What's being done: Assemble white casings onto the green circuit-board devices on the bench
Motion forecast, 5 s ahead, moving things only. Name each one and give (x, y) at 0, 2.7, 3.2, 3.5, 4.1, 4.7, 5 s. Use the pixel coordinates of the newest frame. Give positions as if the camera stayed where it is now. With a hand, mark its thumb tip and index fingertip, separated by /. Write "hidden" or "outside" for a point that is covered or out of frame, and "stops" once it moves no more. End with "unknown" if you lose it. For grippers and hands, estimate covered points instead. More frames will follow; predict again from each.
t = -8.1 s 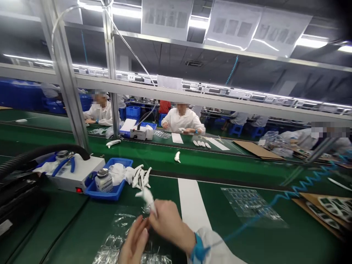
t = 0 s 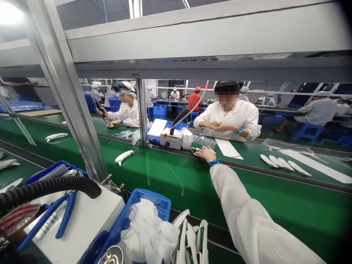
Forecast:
right hand: (200, 151)/(203, 150) outside unknown

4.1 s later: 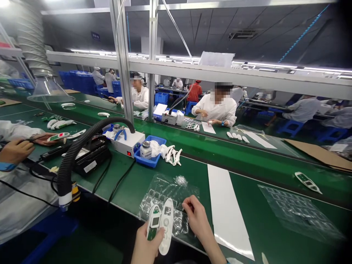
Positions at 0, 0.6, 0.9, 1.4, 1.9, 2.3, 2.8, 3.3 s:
white device body with green circuit board: (154, 222) (159, 223) (158, 224) (129, 234) (36, 256) (46, 248) (64, 240) (80, 252)
white front casing with buttons: (166, 226) (171, 227) (170, 227) (143, 230) (56, 236) (64, 232) (83, 234) (107, 240)
small clear display window: (183, 206) (173, 211) (172, 212) (144, 214) (53, 228) (61, 224) (80, 225) (106, 224)
left hand: (168, 225)/(164, 229) (171, 226)/(169, 225) (170, 226)/(168, 226) (142, 230)/(141, 230) (28, 242)/(51, 238) (38, 237)/(61, 237) (55, 229)/(72, 238) (72, 238)/(93, 231)
right hand: (185, 201)/(186, 209) (177, 206)/(180, 217) (175, 209)/(178, 214) (141, 220)/(143, 219) (62, 215)/(56, 238) (70, 214)/(64, 237) (87, 217)/(81, 241) (116, 224)/(97, 251)

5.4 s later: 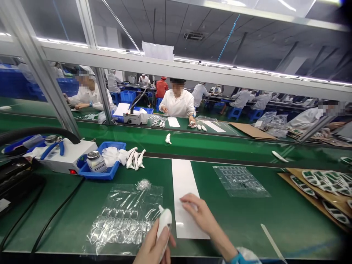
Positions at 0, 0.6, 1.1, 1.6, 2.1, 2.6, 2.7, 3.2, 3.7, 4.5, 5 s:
white device body with green circuit board: (163, 224) (172, 206) (163, 210) (168, 215) (168, 214) (159, 223) (157, 224) (155, 226) (154, 227) (155, 203) (174, 138)
white front casing with buttons: (168, 228) (175, 210) (167, 213) (172, 218) (171, 217) (160, 223) (158, 225) (155, 227) (155, 228) (157, 203) (174, 137)
small clear display window: hidden hidden hidden hidden hidden (163, 208) (162, 209) (160, 210) (159, 211) (165, 196) hidden
small clear protective film: hidden hidden hidden hidden (180, 182) (164, 210) (162, 210) (159, 210) (159, 211) (165, 196) hidden
left hand: (171, 221)/(174, 218) (176, 202)/(178, 205) (166, 198)/(176, 208) (170, 202)/(175, 205) (170, 201)/(177, 209) (155, 202)/(171, 216) (155, 203)/(169, 216) (153, 203)/(168, 213) (152, 206)/(166, 220) (140, 204)/(145, 197) unknown
right hand: (182, 204)/(177, 203) (180, 185)/(178, 187) (181, 182)/(181, 185) (179, 185)/(178, 187) (179, 183)/(180, 184) (164, 211)/(168, 216) (162, 209)/(165, 215) (158, 208)/(163, 214) (158, 208)/(163, 212) (164, 183)/(163, 188) (163, 145)/(163, 141)

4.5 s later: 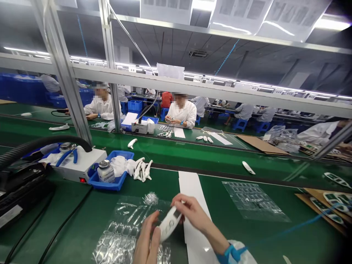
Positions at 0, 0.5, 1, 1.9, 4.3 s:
white device body with green circuit board: (169, 222) (183, 151) stops
white front casing with buttons: (171, 222) (184, 150) stops
white device body with green circuit board: (148, 170) (148, 170) (154, 170) (118, 225) hidden
right hand: (176, 199)/(173, 205) (171, 156)/(171, 153) (160, 169)/(160, 169) (124, 221)/(124, 231) (142, 225)/(145, 232)

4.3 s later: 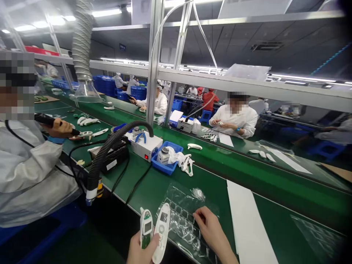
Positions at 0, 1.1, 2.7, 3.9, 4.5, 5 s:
white device body with green circuit board: hidden (168, 230) (71, 240) (105, 251) (133, 238) hidden
white front casing with buttons: hidden (183, 236) (80, 229) hidden (138, 236) hidden
small clear display window: (192, 218) (185, 220) (78, 220) hidden hidden hidden
right hand: (194, 211)/(196, 218) (191, 217)/(193, 225) (87, 211)/(79, 232) unknown

